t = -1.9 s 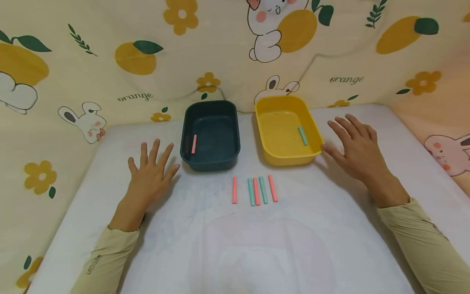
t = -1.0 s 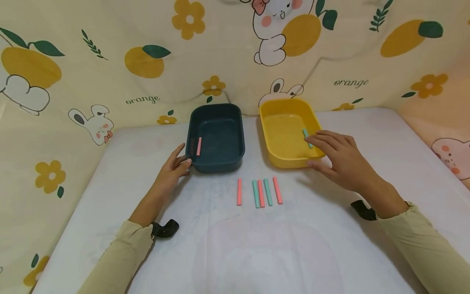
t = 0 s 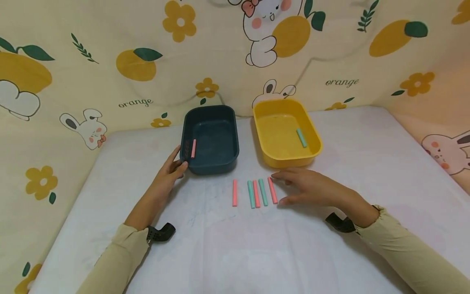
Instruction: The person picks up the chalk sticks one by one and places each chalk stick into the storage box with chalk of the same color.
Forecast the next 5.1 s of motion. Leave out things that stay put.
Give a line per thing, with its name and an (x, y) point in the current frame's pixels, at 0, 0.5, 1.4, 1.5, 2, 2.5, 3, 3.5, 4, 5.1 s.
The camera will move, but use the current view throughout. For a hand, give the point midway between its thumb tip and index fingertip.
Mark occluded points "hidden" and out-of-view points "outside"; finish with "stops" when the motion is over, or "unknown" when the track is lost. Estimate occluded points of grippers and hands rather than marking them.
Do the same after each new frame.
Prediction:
pink chalk stick: (272, 190) (272, 190) (271, 189) (270, 190) (262, 184) (256, 179) (248, 169) (243, 161) (236, 151) (210, 140)
right hand: (280, 191) (277, 191) (275, 191) (274, 190) (267, 185) (260, 180) (252, 170) (248, 161) (240, 151) (214, 141)

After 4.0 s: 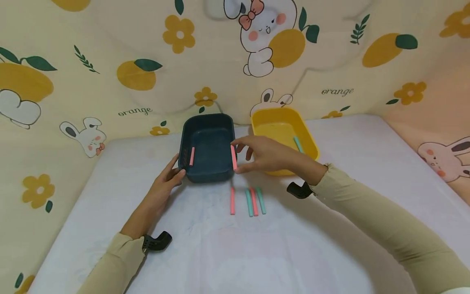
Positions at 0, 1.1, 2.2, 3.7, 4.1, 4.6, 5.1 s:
pink chalk stick: (234, 158) (208, 148) (199, 152) (196, 156) stops
right hand: (237, 158) (212, 148) (203, 151) (200, 155) (202, 158) (212, 157) (227, 163)

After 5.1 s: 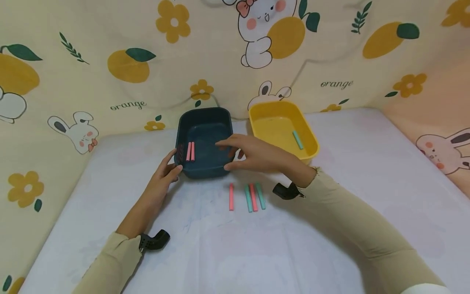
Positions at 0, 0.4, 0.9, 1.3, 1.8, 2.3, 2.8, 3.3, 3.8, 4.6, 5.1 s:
pink chalk stick: (253, 197) (253, 197) (253, 197) (253, 197) (253, 196) (253, 195) (250, 192) (249, 190) (246, 186) (242, 174) (236, 167)
right hand: (225, 158) (244, 181) (254, 193) (252, 198) (257, 198) (257, 198) (255, 194) (253, 192) (249, 186) (246, 175) (238, 168)

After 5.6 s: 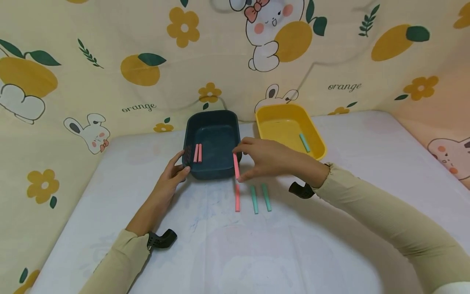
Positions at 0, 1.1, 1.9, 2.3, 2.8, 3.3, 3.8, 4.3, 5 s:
pink chalk stick: (236, 167) (222, 156) (214, 150) (209, 154) stops
right hand: (240, 168) (226, 157) (218, 151) (212, 154) (210, 152) (209, 153) (208, 153) (208, 154) (207, 146)

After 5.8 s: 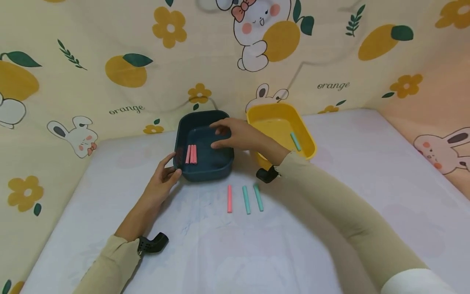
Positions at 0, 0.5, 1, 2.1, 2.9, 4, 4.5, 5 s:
right hand: (216, 137) (235, 149) (240, 177) (233, 197) (234, 202) stops

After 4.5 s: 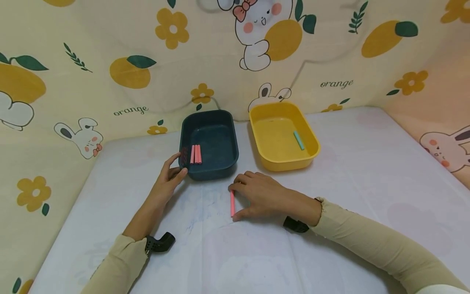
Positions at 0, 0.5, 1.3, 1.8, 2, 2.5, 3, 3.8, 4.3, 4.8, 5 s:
pink chalk stick: (232, 203) (232, 202) (226, 195) (226, 189) (226, 184) (226, 174) (223, 170) (214, 163) (211, 159) (208, 157) (207, 157)
right hand: (236, 204) (236, 202) (230, 196) (231, 189) (231, 185) (231, 175) (226, 171) (218, 164) (214, 159) (212, 157) (211, 156)

